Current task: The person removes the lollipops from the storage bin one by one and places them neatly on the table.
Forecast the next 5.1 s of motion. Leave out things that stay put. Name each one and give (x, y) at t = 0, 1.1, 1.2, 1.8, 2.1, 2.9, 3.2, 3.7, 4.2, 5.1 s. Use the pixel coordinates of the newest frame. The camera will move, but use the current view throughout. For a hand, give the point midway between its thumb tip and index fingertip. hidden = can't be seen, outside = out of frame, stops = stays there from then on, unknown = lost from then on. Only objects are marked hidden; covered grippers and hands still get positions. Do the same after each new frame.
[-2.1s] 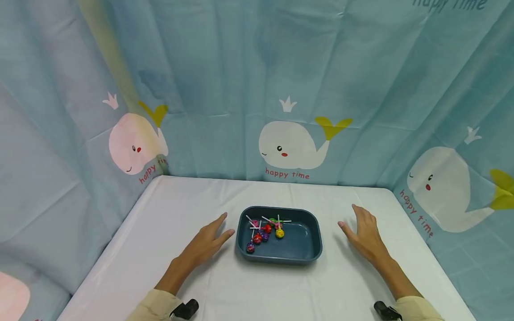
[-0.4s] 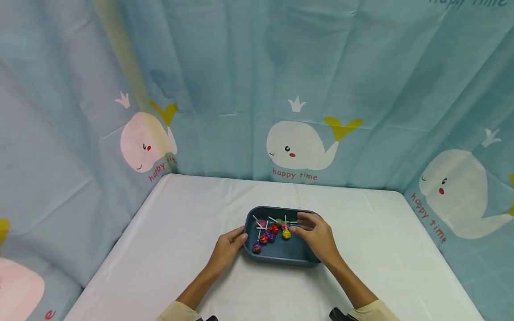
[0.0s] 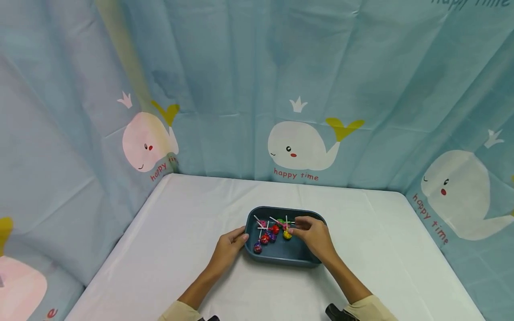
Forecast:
yellow lollipop: (287, 235) (287, 233) (287, 233) (289, 232) (293, 228) (310, 225) (317, 225) (329, 226) (341, 228) (355, 233)
right hand: (288, 227) (283, 235) (283, 236) (283, 234) (287, 231) (302, 227) (310, 225) (323, 226) (335, 228) (349, 233)

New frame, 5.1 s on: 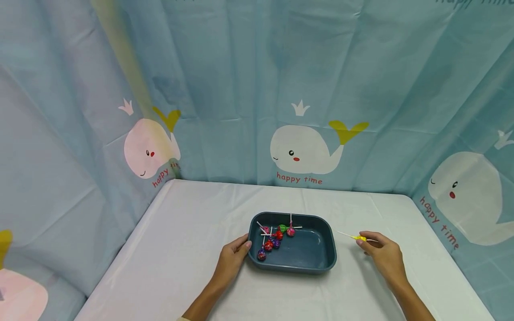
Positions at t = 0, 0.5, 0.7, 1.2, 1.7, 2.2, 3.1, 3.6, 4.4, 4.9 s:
right hand: (355, 238) (360, 243) (361, 244) (361, 246) (362, 245) (362, 239) (344, 231) (333, 229) (318, 227) (309, 226)

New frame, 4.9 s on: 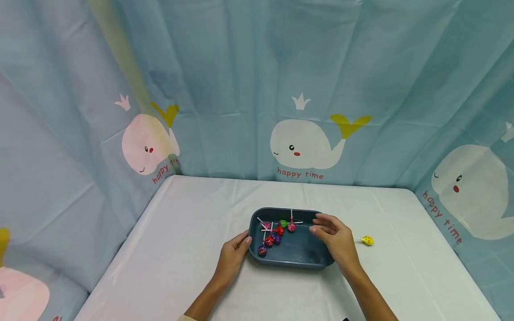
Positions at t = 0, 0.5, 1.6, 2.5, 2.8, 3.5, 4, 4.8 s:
pink lollipop: (292, 227) (292, 227) (292, 227) (291, 229) (291, 229) (294, 230) (300, 226) (315, 228)
right hand: (310, 222) (302, 220) (292, 224) (287, 229) (286, 231) (287, 232) (292, 228) (308, 227)

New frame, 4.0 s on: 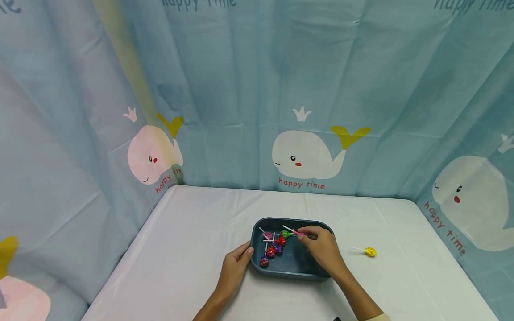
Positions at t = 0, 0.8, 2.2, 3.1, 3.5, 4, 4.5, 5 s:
pink lollipop: (302, 235) (317, 237) (352, 247) (371, 256) (376, 260) (376, 263) stops
right hand: (294, 237) (310, 236) (345, 245) (366, 255) (373, 262) (374, 264) (374, 263) (373, 258)

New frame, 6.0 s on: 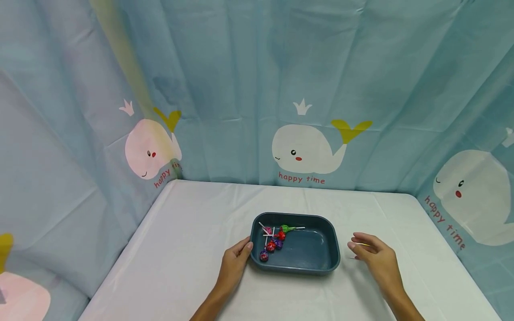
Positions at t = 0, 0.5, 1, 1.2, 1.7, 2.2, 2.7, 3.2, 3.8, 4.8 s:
right hand: (348, 239) (334, 236) (323, 235) (318, 236) (308, 234) (298, 235) (287, 237) (281, 236) (275, 235) (274, 241)

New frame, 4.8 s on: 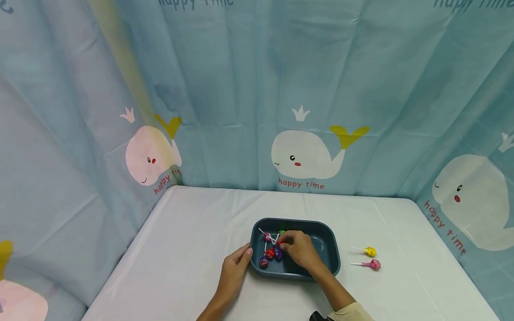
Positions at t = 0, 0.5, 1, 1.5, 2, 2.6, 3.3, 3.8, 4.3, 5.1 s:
red lollipop: (281, 245) (286, 240) (295, 242) (304, 242) (316, 243) (330, 246) (350, 251) (359, 256) (370, 263) (379, 275)
right hand: (274, 246) (278, 243) (288, 243) (297, 243) (308, 244) (324, 244) (342, 249) (354, 254) (366, 263) (375, 275)

